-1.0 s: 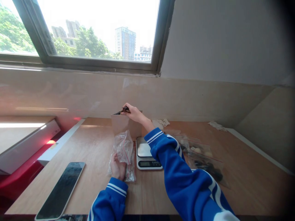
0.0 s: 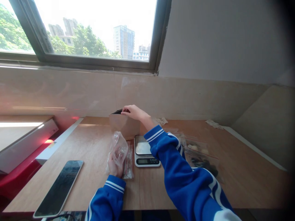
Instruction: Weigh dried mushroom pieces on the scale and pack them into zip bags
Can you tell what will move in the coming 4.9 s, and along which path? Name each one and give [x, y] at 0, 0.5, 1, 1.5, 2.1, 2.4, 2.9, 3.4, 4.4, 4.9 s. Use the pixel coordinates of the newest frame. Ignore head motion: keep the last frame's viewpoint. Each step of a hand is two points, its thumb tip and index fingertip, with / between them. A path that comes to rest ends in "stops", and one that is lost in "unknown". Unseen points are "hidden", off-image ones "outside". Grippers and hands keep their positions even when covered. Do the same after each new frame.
clear zip bag with red seal: [118, 149] [134, 147] [138, 157] [141, 165] [129, 160] [133, 152] [126, 160] [124, 162] stops
clear zip bag with red seal: [177, 142] [177, 142] [177, 142] [177, 142] [177, 142] [177, 142] [177, 142] [177, 142] [158, 178] [157, 180]
left hand: [116, 151]/[118, 147] [126, 150]/[125, 150] [129, 151]/[131, 152] [128, 146]/[128, 146] [112, 137]/[115, 140] [122, 149]/[119, 148] [115, 158]/[111, 154] [122, 162]/[125, 155] [148, 163]/[147, 169] [148, 164]/[147, 169]
right hand: [122, 112]/[123, 114] [142, 133]/[141, 134] [144, 136]/[140, 134] [145, 137]/[137, 136] [134, 162]/[130, 166] [134, 155]/[131, 159] [169, 136]/[166, 134] [177, 134]/[177, 135] [148, 164]/[147, 170] [146, 165]/[145, 172]

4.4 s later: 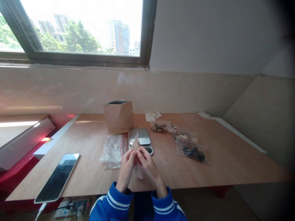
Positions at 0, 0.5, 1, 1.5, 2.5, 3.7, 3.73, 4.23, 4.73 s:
clear zip bag with red seal: [137, 155] [137, 156] [140, 150] [130, 150] [121, 142] [120, 143] stops
dried mushroom pieces: hidden hidden [140, 148] [128, 150] [121, 141] [120, 99] [120, 99] [116, 104] hidden
left hand: [138, 150]/[137, 157] [138, 151]/[138, 156] [119, 148]/[121, 159] [125, 145]/[133, 141] [118, 141]/[121, 138] [117, 143]/[118, 140] [117, 143]/[118, 140] [117, 144]/[118, 140] [114, 143]/[116, 137]
right hand: [137, 151]/[137, 157] [136, 153]/[135, 159] [158, 146]/[156, 152] [150, 146]/[147, 146] [119, 147]/[117, 138] [118, 101]/[117, 97] [118, 101]/[117, 97] [114, 108]/[113, 103] [118, 105]/[117, 106]

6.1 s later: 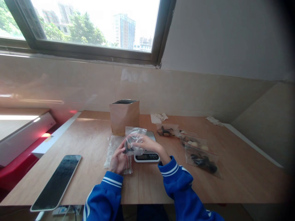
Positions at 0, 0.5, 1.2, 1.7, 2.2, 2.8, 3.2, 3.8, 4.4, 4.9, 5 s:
clear zip bag with red seal: [135, 141] [133, 136] [126, 141] [122, 139] [123, 139] [123, 139] [124, 141] [134, 152] [143, 166] [133, 157] [132, 157]
dried mushroom pieces: [129, 147] [130, 142] [131, 144] [135, 126] [129, 100] hidden hidden hidden hidden hidden hidden
left hand: [126, 147]/[127, 138] [126, 146]/[125, 141] [126, 148]/[123, 147] [118, 146]/[117, 144] [118, 147]/[118, 144] [118, 147]/[117, 145] [121, 147]/[119, 145] [126, 152]/[124, 149] [132, 142]/[132, 143] [117, 138]/[113, 139] [116, 139]/[112, 139]
right hand: [132, 144]/[128, 138] [131, 140]/[132, 139] [124, 147]/[123, 146] [135, 125]/[132, 122] [128, 101]/[126, 96] [125, 106]/[124, 105] [125, 104]/[124, 105] [141, 132]/[136, 136] [144, 136]/[136, 138] [134, 160]/[137, 153] [134, 161]/[137, 155]

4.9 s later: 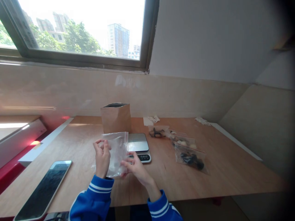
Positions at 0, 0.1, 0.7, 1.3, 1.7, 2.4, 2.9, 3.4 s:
clear zip bag with red seal: [115, 153] [114, 154] [110, 153] [105, 156] stops
clear zip bag with red seal: [159, 132] [159, 132] [159, 132] [159, 132] [160, 134] [129, 159] [133, 158] [136, 159]
left hand: [107, 142]/[104, 143] [107, 142]/[103, 143] [104, 140]/[100, 140] [119, 159]/[118, 149] [118, 152]/[119, 147] [131, 149]/[130, 155] [136, 156]/[135, 163] [122, 153]/[119, 163]
right hand: [123, 162]/[127, 155] [123, 162]/[128, 157] [155, 143]/[155, 143] [158, 136]/[158, 131] [166, 137]/[163, 136] [148, 154]/[146, 158] [134, 162]/[133, 165] [154, 155]/[158, 165]

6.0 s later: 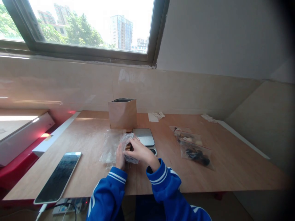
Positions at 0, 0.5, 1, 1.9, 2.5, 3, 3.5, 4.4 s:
dried mushroom pieces: [130, 147] [131, 145] [131, 146] [129, 139] [131, 89] [129, 98] [123, 106] hidden
right hand: [126, 152]/[126, 147] [130, 147]/[127, 140] [127, 150]/[123, 146] [128, 142]/[128, 133] [132, 91]/[130, 85] [132, 99]/[126, 95] [126, 108]/[122, 106] [126, 150]/[122, 149]

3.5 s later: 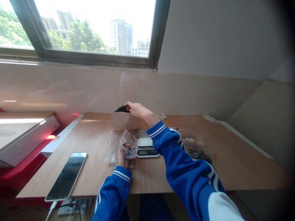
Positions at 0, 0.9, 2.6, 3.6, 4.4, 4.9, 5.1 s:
dried mushroom pieces: [127, 148] [125, 149] [129, 151] [124, 103] hidden hidden hidden
right hand: [130, 110]/[125, 107] [131, 150]/[127, 149] [131, 154]/[127, 155] [127, 104]/[122, 101] [123, 109]/[122, 104] [130, 157]/[127, 156] [129, 159]/[128, 157]

